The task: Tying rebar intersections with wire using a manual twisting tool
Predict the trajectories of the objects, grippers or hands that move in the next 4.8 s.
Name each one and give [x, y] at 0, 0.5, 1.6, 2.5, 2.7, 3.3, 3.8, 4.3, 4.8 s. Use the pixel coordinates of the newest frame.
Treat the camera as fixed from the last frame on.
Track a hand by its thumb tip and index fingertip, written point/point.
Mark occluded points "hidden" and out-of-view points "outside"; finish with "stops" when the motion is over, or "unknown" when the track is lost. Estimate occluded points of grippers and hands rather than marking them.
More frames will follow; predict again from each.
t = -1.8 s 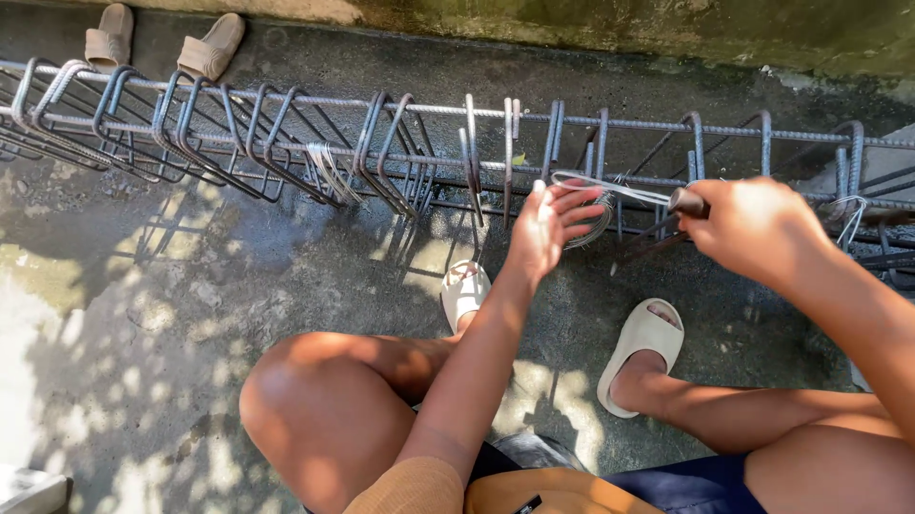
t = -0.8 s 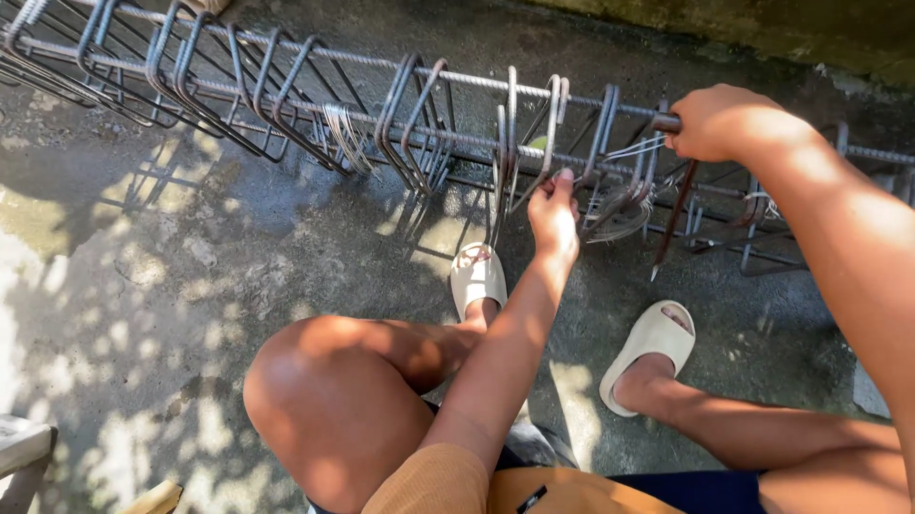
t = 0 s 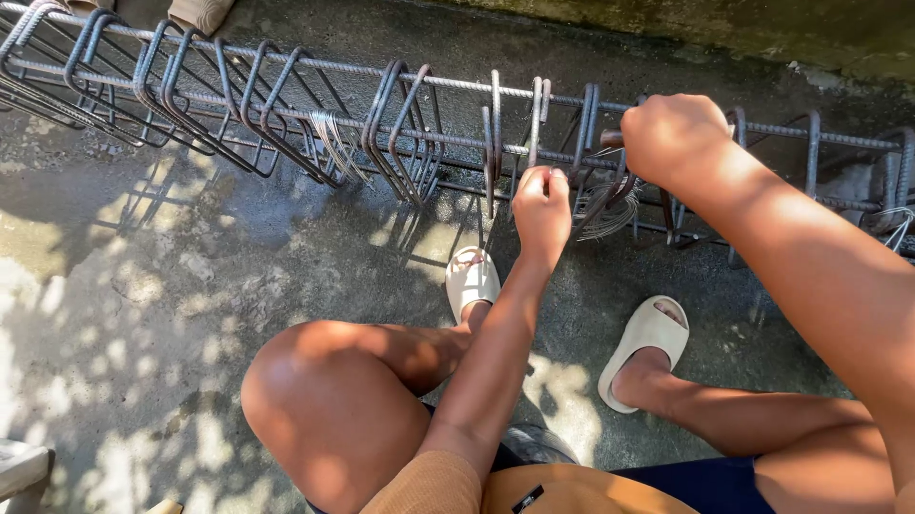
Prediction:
T-handled metal twisting hook: [615, 174] [599, 182] [609, 256] [713, 226] [695, 215] [671, 205] [678, 260] [677, 277] [708, 275]
folded silver tie wire: hidden hidden hidden [585, 182] [582, 176] [597, 178] [611, 195] [620, 196] [612, 190]
left hand: [556, 174]/[564, 180] [576, 184]/[570, 188] [581, 181]/[584, 171] [574, 187]/[584, 159] [575, 187]/[584, 160] [579, 181]/[567, 186] [572, 184]/[565, 187] [577, 187]/[571, 191] [582, 180]/[570, 187]
right hand: [645, 149]/[657, 151] [602, 189]/[606, 196] [608, 240]/[632, 245] [803, 261]/[759, 241] [788, 250]/[741, 221] [760, 276]/[704, 212] [749, 371]/[704, 280] [703, 375]/[676, 350] [769, 326]/[765, 310]

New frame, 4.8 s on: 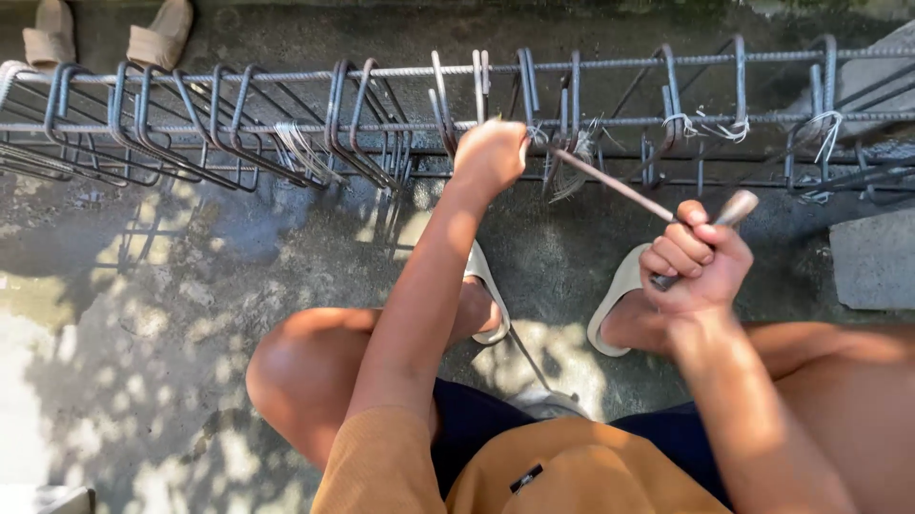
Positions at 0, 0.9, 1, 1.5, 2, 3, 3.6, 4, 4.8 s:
T-handled metal twisting hook: [646, 203] [620, 238] [616, 224] [590, 239] [573, 251] [630, 200] [603, 161] [618, 163] [592, 223]
left hand: [526, 141]/[518, 150] [566, 173]/[582, 194] [566, 171]/[583, 190] [558, 172]/[572, 203] [563, 187]/[567, 217] [565, 179]/[589, 190] [505, 154]/[528, 168] [528, 121]/[528, 139] [522, 141]/[525, 162]
right hand: [708, 238]/[700, 223] [626, 313]/[682, 288] [645, 304]/[629, 261] [609, 295]/[610, 261] [596, 286]/[582, 291] [698, 260]/[663, 207] [669, 194]/[637, 163] [688, 228]/[649, 180] [625, 266]/[626, 255]

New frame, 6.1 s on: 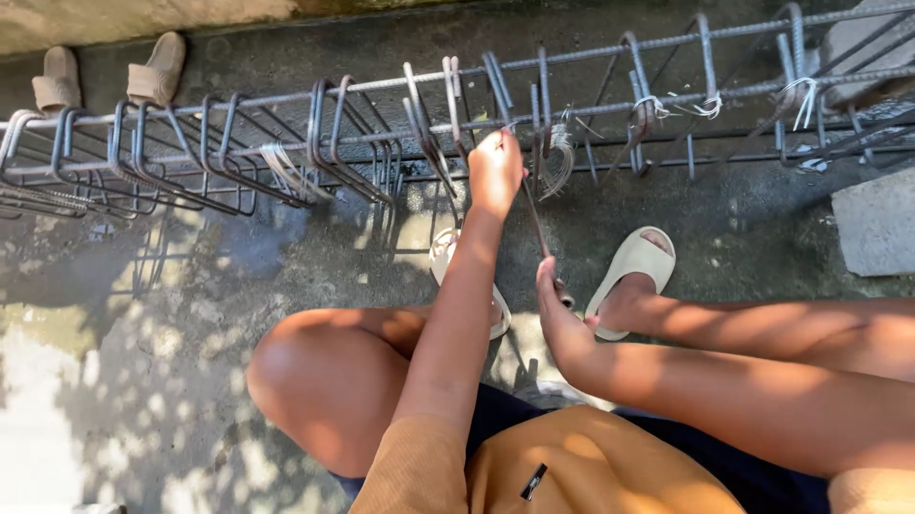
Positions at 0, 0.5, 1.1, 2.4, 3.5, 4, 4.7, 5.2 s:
T-handled metal twisting hook: [540, 234] [555, 229] [523, 229] [545, 244] [594, 229] [617, 212] [599, 217] [585, 218]
rectangular steel rebar stirrup: [502, 100] [498, 105] [508, 94] [502, 95] [501, 101] [498, 94] [502, 82] [513, 94]
left hand: [504, 133]/[519, 153] [508, 131]/[515, 152] [519, 125]/[515, 149] [496, 130]/[489, 141] [502, 156]/[497, 147] [502, 128]/[491, 131] [508, 80]/[496, 95] [483, 131]/[489, 129]
right hand: [557, 333]/[540, 304] [580, 272]/[577, 265] [525, 290]/[521, 286] [521, 321]/[536, 328] [583, 304]/[602, 313] [609, 289]/[628, 308] [594, 303]/[611, 308] [589, 302]/[605, 310]

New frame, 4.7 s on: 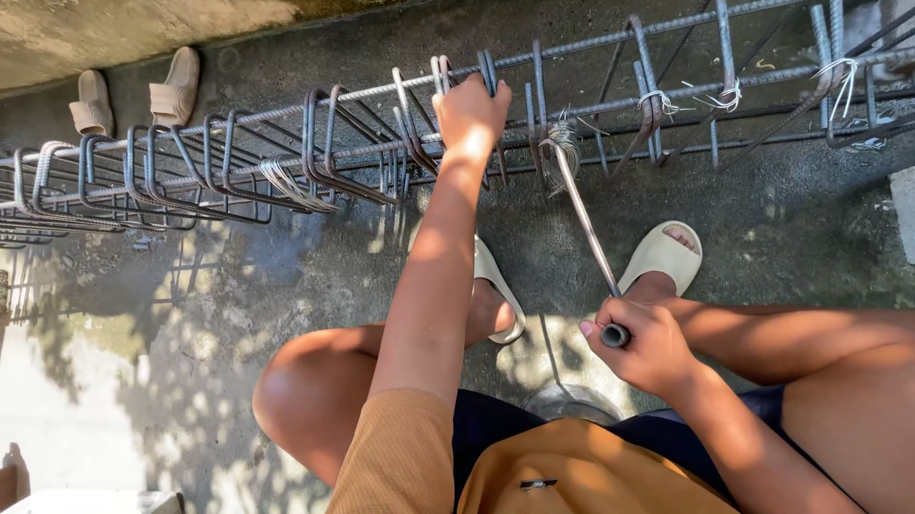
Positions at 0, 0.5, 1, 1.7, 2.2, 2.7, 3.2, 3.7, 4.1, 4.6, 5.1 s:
T-handled metal twisting hook: [592, 237] [574, 241] [574, 244] [571, 256] [567, 256] [579, 251] [620, 194] [577, 153] [607, 169] [595, 191] [599, 189]
folded silver tie wire: hidden hidden [500, 135] [502, 137] [505, 134] [504, 137] [507, 143] [512, 156] [495, 136] [484, 128] [492, 134]
left hand: [500, 83]/[490, 99] [475, 140]/[482, 138] [497, 144]/[501, 134] [500, 156]/[498, 144] [507, 152]/[503, 152] [494, 140]/[496, 144] [496, 146]/[530, 170] [513, 168]/[524, 170] [479, 139]/[481, 168] [470, 109]/[467, 129] [475, 110]/[470, 131]
right hand: [587, 331]/[605, 336] [578, 333]/[595, 341] [580, 335]/[596, 336] [573, 329]/[584, 327] [566, 329]/[579, 324] [579, 335]/[585, 329] [680, 300]/[636, 249] [688, 197]/[592, 174] [687, 241]/[655, 228] [653, 249]/[647, 248] [672, 231]/[659, 222]

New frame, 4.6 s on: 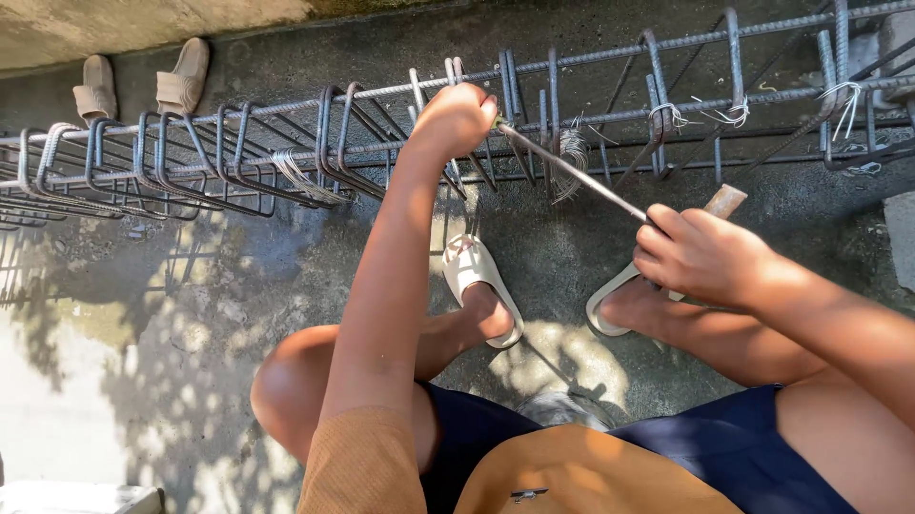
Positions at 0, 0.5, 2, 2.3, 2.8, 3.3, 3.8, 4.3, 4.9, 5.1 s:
T-handled metal twisting hook: [606, 193] [610, 191] [497, 233] [498, 223] [537, 179] [550, 205] [550, 152] [610, 115] [665, 182] [652, 200]
folded silver tie wire: [499, 124] [507, 131] hidden hidden hidden hidden [546, 125] [547, 137] stops
rectangular steel rebar stirrup: [512, 97] [512, 97] [512, 97] [512, 97] [512, 97] [512, 97] [520, 98] [521, 104] [535, 96] [546, 91]
left hand: [486, 104]/[481, 125] [492, 106]/[485, 127] [527, 113]/[510, 131] [529, 111]/[510, 131] [557, 113]/[538, 121] [580, 110]/[570, 124] [553, 162]/[546, 156] [542, 152]/[547, 152] stops
right hand: [661, 252]/[655, 251] [681, 236]/[668, 226] [483, 304]/[483, 296] [463, 303]/[466, 302] [504, 233]/[549, 240] [537, 245]/[539, 258] [524, 97]/[544, 148] outside/[674, 47] [811, 169]/[777, 185] [769, 219]/[733, 233]

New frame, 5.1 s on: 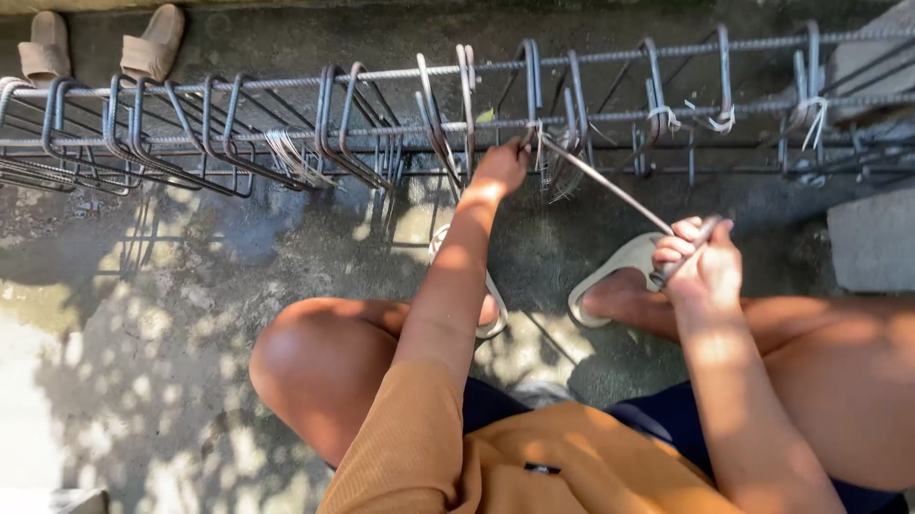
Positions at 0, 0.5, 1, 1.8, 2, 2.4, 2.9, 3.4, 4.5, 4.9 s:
T-handled metal twisting hook: [629, 198] [590, 210] [542, 233] [526, 230] [545, 228] [531, 267] [518, 261] [515, 269] stops
folded silver tie wire: [536, 137] [532, 132] [536, 129] [527, 139] [529, 136] [529, 136] [529, 136] [529, 136] [521, 132] [519, 131]
rectangular steel rebar stirrup: [533, 91] [514, 97] [511, 98] [504, 102] [504, 99] [515, 115] [530, 98] [526, 90] stops
left hand: [525, 156]/[521, 154] [522, 155]/[518, 156] [526, 159]/[513, 152] [513, 150]/[517, 148] [497, 129]/[494, 134] [520, 78]/[500, 83] [533, 82]/[518, 92] [528, 110]/[512, 116] [545, 139]/[526, 159] [544, 137]/[524, 156]
right hand: [731, 217]/[701, 229] [587, 261]/[595, 254] [528, 304]/[528, 309] [488, 286]/[497, 289] [511, 284]/[522, 287] [534, 314]/[536, 313] [523, 307]/[528, 310] stops

